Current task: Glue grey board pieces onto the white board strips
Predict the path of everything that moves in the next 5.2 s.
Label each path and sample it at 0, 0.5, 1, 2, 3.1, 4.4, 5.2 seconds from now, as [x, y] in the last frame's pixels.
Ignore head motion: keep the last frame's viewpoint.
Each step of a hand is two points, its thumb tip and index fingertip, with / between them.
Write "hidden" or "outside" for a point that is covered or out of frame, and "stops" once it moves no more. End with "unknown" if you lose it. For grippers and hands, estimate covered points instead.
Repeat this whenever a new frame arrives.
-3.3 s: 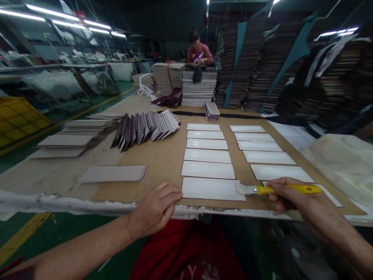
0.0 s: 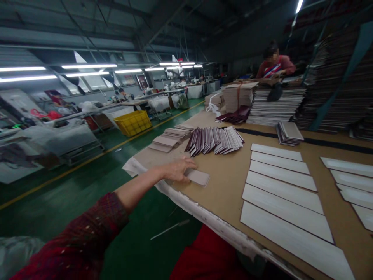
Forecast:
grey board piece: [192, 175] [194, 176] [234, 216] [311, 238] [287, 227] [287, 223] [289, 223]
white board strip: [291, 243] [291, 243] [291, 243] [291, 243] [291, 243] [284, 227] [286, 226]
left hand: [189, 182]/[198, 171] [189, 182]/[198, 173] [231, 227]/[238, 209] [239, 212]/[245, 211] [244, 216]/[244, 214] [242, 213]/[249, 213] [245, 220]/[248, 218]

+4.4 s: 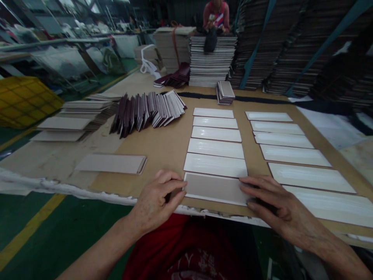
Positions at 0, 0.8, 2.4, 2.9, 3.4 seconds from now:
grey board piece: [216, 188] [217, 188] [235, 73] [221, 82] [224, 87]
white board strip: [216, 190] [216, 189] [235, 74] [221, 83] [224, 88]
right hand: [251, 202]/[238, 189] [244, 205]/[238, 192] [242, 82]/[243, 83] [222, 100]/[226, 95] [237, 133]/[232, 119]

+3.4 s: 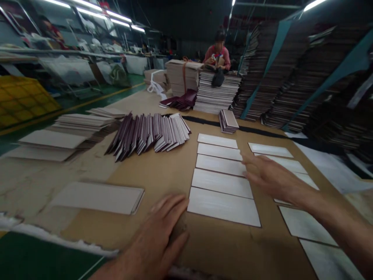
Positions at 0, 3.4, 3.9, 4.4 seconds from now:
grey board piece: [97, 197] hidden hidden [226, 234]
white board strip: [224, 206] [220, 237] [225, 239] [224, 237]
left hand: [180, 228]/[190, 202] [183, 259]/[187, 214] [185, 251]/[192, 214] [186, 246]/[191, 217]

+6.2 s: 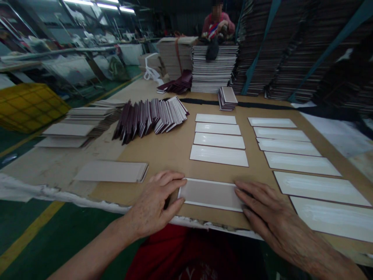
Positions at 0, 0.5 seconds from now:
left hand: [180, 197]/[188, 183] [177, 197]/[183, 174]
right hand: [248, 210]/[235, 193] [277, 206]/[263, 182]

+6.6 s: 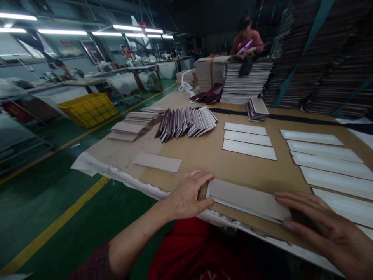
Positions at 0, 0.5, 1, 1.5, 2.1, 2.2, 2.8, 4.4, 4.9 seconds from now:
grey board piece: [248, 199] [246, 198] [243, 198] [243, 197] [241, 196] [242, 196] [242, 197] [273, 97] [256, 102]
white board strip: [246, 202] [245, 200] [242, 199] [243, 199] [241, 197] [242, 197] [242, 198] [273, 98] [256, 103]
left hand: [212, 201]/[216, 176] [214, 197]/[217, 180] [213, 196]/[217, 184] [211, 195]/[217, 184] [212, 194]/[217, 184] [212, 194]/[217, 184] [213, 195]/[221, 186] unknown
right hand: [286, 221]/[276, 200] [282, 219]/[272, 199] [279, 217]/[270, 198] [279, 216]/[267, 199] [282, 217]/[268, 200] [282, 217]/[268, 200] [274, 219]/[258, 203] [278, 103]/[279, 103] [256, 115]/[261, 112]

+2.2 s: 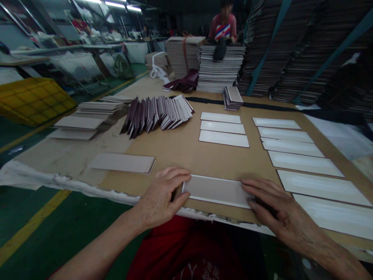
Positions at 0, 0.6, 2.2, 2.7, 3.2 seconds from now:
grey board piece: [217, 191] [217, 191] [246, 85] [231, 91] [233, 94]
white board strip: [217, 191] [217, 192] [246, 86] [230, 92] [233, 95]
right hand: [254, 203]/[242, 189] [247, 206]/[233, 193] [250, 92]/[251, 91] [231, 105]/[235, 101] [248, 130]/[245, 129]

